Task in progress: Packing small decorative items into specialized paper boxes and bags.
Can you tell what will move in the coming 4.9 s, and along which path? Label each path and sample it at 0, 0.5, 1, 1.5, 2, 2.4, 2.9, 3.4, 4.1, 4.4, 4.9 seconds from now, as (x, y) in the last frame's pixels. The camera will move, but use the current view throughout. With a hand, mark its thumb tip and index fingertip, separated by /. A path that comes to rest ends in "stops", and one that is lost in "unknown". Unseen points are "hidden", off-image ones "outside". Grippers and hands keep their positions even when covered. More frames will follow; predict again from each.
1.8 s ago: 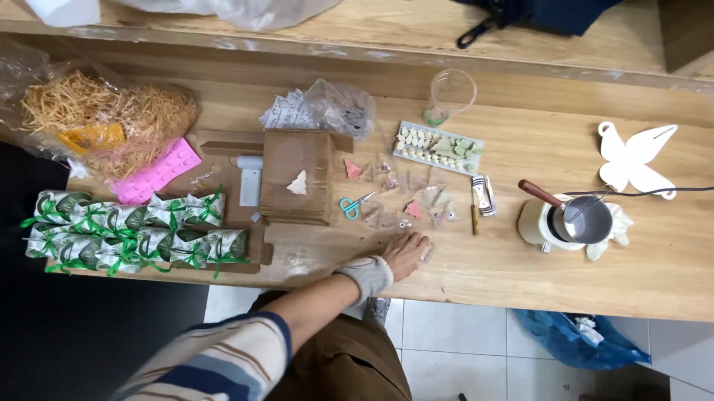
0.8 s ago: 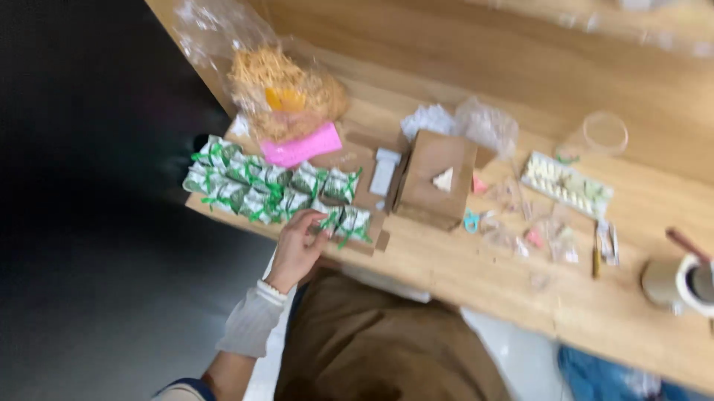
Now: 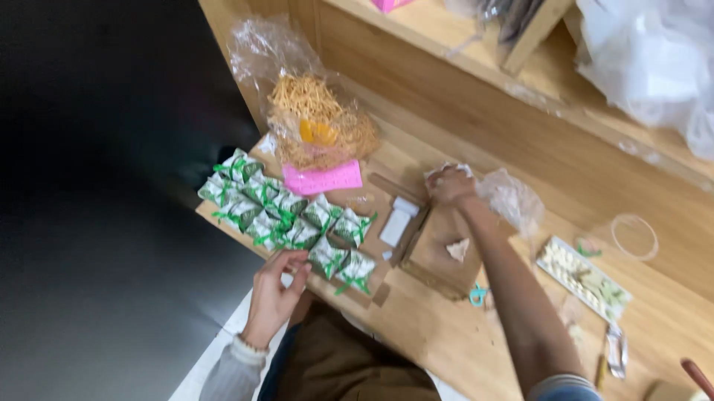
clear bag with printed paper: (448, 174) (440, 175) (426, 211) (435, 321) (433, 323) (449, 326) (455, 324) (468, 304) (413, 309) (405, 311) (383, 302)
left hand: (307, 266)/(305, 254) (330, 258)/(331, 248) (370, 272)/(356, 239) (456, 351)/(462, 339) (460, 352)/(470, 340) (483, 365)/(484, 349) (496, 363)/(482, 356) (445, 317)/(463, 306) (435, 319)/(446, 292) (436, 335)/(442, 297) (411, 327)/(412, 279)
right hand: (433, 188)/(434, 182) (419, 190)/(424, 184) (465, 219)/(463, 206) (483, 351)/(508, 334) (478, 380)/(491, 347) (526, 346)/(520, 345) (541, 375)/(541, 367) (502, 368)/(509, 380) outside/(463, 391) outside/(469, 379) (468, 324)/(492, 306)

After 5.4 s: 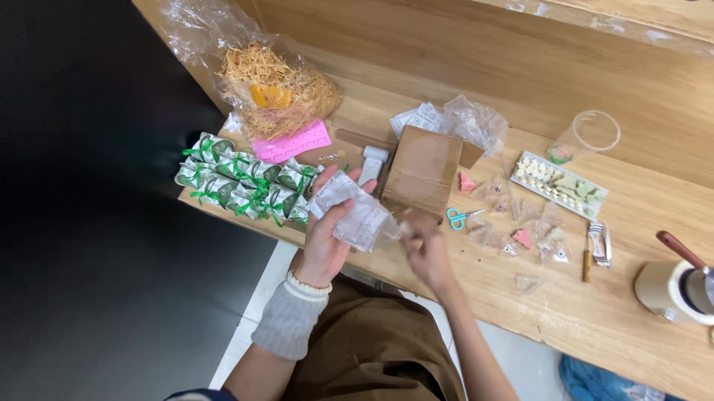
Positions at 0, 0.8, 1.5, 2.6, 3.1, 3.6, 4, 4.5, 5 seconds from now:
white tree-shaped wax piece: (399, 228) (431, 242) (413, 235) (408, 227) (407, 225) (396, 223) (401, 222) (407, 228) (422, 245)
clear bag with printed paper: (350, 212) (384, 219) (393, 212) (419, 226) (417, 221) (402, 218) (414, 213) (406, 210) (416, 229)
left hand: (349, 204)/(337, 164) (382, 220)/(365, 171) (393, 230)/(395, 198) (433, 254)/(441, 220) (424, 242)/(435, 221) (412, 235)/(416, 210) (363, 208)/(410, 202) (390, 220)/(401, 206) (391, 217)/(395, 208)
right hand: (403, 232)/(404, 219) (430, 261)/(441, 241) (420, 252)/(437, 246) (437, 246)/(437, 227) (463, 243)/(435, 236) (426, 249)/(420, 231) (481, 216)/(477, 220) (467, 201)/(475, 185) (450, 221)/(451, 222)

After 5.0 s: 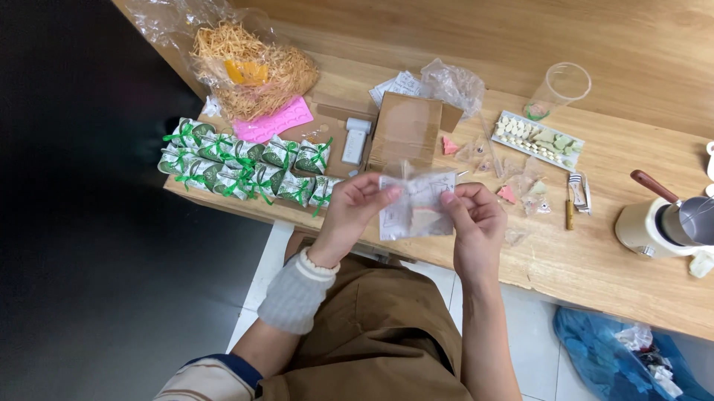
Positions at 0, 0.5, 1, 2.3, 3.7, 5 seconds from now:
white tree-shaped wax piece: (424, 218) (411, 214) (407, 219) (419, 197) (400, 207) (421, 230)
clear bag with printed paper: (417, 205) (413, 202) (409, 205) (433, 180) (416, 184) (427, 212)
left hand: (392, 195)/(395, 186) (391, 181)/(389, 157) (392, 178)/(389, 179) (405, 202)/(415, 194) (403, 190)/(408, 180) (418, 213)/(427, 198)
right hand: (450, 194)/(451, 195) (440, 197)/(452, 173) (447, 193)/(437, 194) (452, 199)/(447, 185) (452, 195)/(455, 176) (435, 193)/(433, 195)

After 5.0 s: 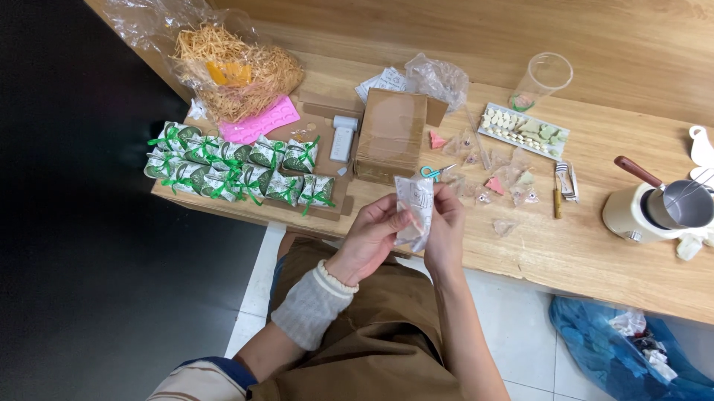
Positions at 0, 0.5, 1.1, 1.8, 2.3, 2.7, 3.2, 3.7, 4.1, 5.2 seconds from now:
white tree-shaped wax piece: (408, 229) (406, 236) (390, 234) hidden hidden (423, 217) (477, 233) (480, 229) (461, 240) hidden
clear bag with printed paper: (414, 212) (413, 215) (397, 216) (401, 228) (388, 212) (418, 218) (471, 234) (473, 231) (456, 239) (510, 311)
left hand: (404, 213)/(413, 197) (409, 218)/(411, 213) (393, 225)/(394, 218) (405, 238)/(396, 190) (394, 217)/(382, 197) (368, 209)/(367, 204) (378, 132)/(377, 144) (312, 198)/(322, 180) (314, 195)/(315, 182) (428, 195)/(429, 198)
right hand: (421, 192)/(419, 194) (448, 194)/(427, 187) (420, 215)/(408, 210) (409, 206)/(406, 203) (389, 229)/(392, 203) (417, 229)/(415, 214) (474, 238)/(474, 225) (477, 234)/(476, 222) (456, 244)/(457, 229) (506, 315)/(515, 305)

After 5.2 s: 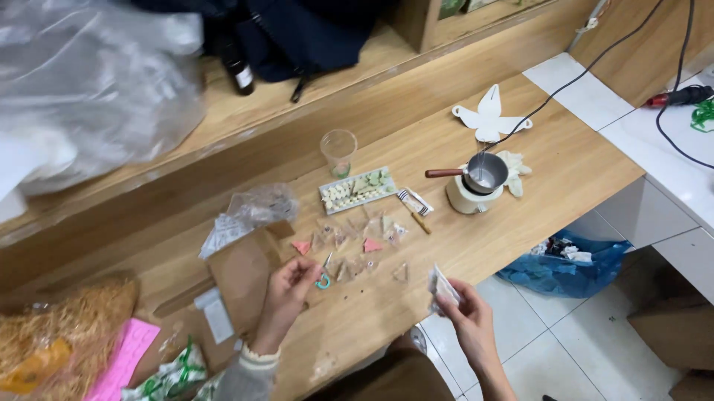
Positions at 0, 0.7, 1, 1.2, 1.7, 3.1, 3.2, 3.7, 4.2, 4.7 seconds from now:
white tree-shaped wax piece: hidden hidden hidden hidden (531, 231) (320, 375) (317, 373) hidden hidden hidden
clear bag with printed paper: (444, 291) (490, 381) (474, 380) (480, 355) (525, 228) (316, 374) (312, 373) hidden hidden hidden
green and white petal-fold paper box: (489, 121) (500, 159) (494, 153) (542, 97) (627, 222) outside outside outside outside outside
left hand: (316, 268)/(320, 268) (450, 178)/(444, 172) (441, 173)/(436, 156) (455, 149)/(465, 123) (397, 234)/(356, 198) (302, 383)/(279, 348) (308, 387)/(267, 352) outside/(296, 349) (297, 396)/(299, 371) outside/(297, 372)
right hand: (443, 298)/(444, 283) (488, 380)/(492, 375) (472, 380)/(469, 374) (485, 358)/(487, 351) (537, 247)/(529, 222) (384, 393)/(359, 314) outside/(349, 317) (337, 388)/(343, 305) (351, 347)/(373, 281) (318, 351)/(297, 315)

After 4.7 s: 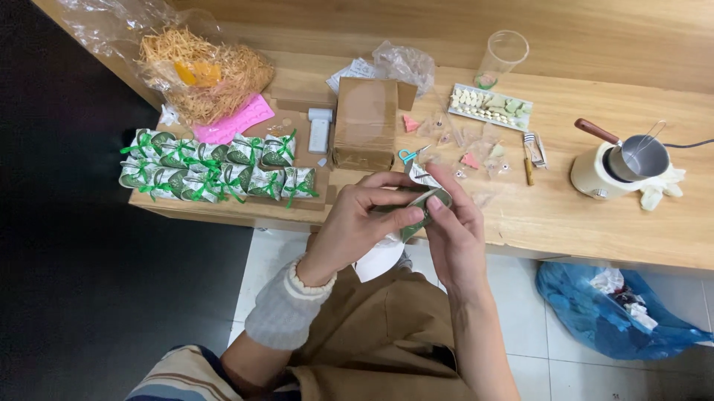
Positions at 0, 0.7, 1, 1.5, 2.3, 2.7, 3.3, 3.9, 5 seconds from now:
clear bag with printed paper: hidden hidden hidden hidden (402, 207) (391, 213) (425, 232) hidden (433, 251)
green and white petal-fold paper box: (415, 215) (414, 218) (416, 216) (412, 207) (424, 206) (413, 207) (435, 233) (436, 241) (434, 247)
left hand: (417, 217)/(425, 198) (410, 206)/(417, 193) (413, 205)/(416, 193) (413, 211)/(410, 182) (387, 211)/(393, 192) (372, 218)/(378, 213) (395, 248)/(393, 232) (419, 252)/(421, 250) (301, 200)/(304, 195)
right hand: (438, 200)/(432, 169) (455, 189)/(437, 184) (446, 195)/(422, 172) (427, 204)/(423, 196) (457, 190)/(449, 184) (443, 200)/(435, 191) (459, 211)/(452, 209) (456, 229)/(452, 226) (458, 216)/(452, 245)

